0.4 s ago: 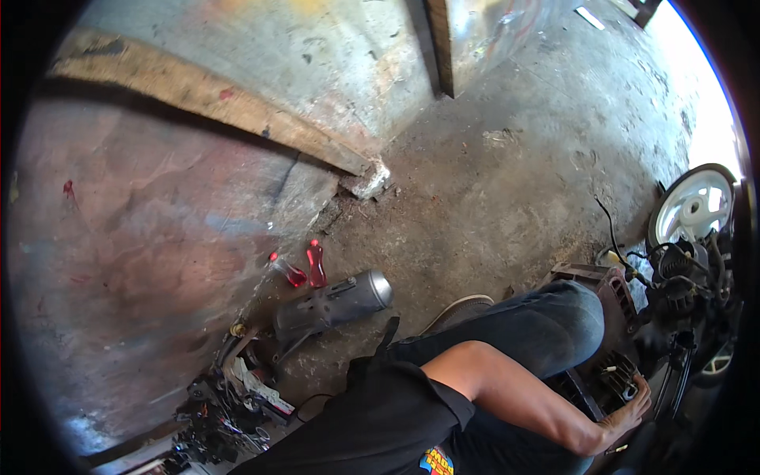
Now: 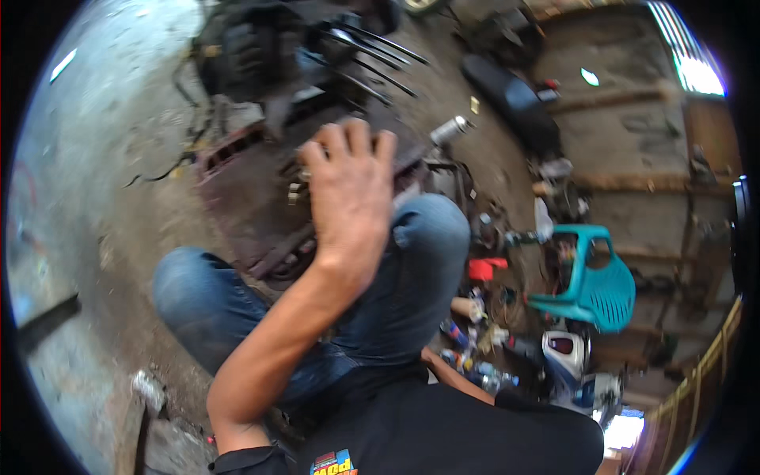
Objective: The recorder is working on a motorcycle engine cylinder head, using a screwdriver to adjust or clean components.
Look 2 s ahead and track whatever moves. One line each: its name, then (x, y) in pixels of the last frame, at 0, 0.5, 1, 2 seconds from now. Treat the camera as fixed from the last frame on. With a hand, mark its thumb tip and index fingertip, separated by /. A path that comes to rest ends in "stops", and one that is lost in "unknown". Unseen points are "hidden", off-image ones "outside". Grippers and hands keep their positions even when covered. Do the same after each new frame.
finned metal cylinder head: (318, 180) (336, 167) (351, 154) (347, 161)
left hand: (371, 168)/(371, 149) (384, 173)/(386, 146) (381, 177)/(378, 139) (335, 221)/(333, 146)
right hand: (484, 346)/(477, 334) (523, 396)/(519, 382) (541, 437)/(541, 424) (535, 343)/(537, 326)

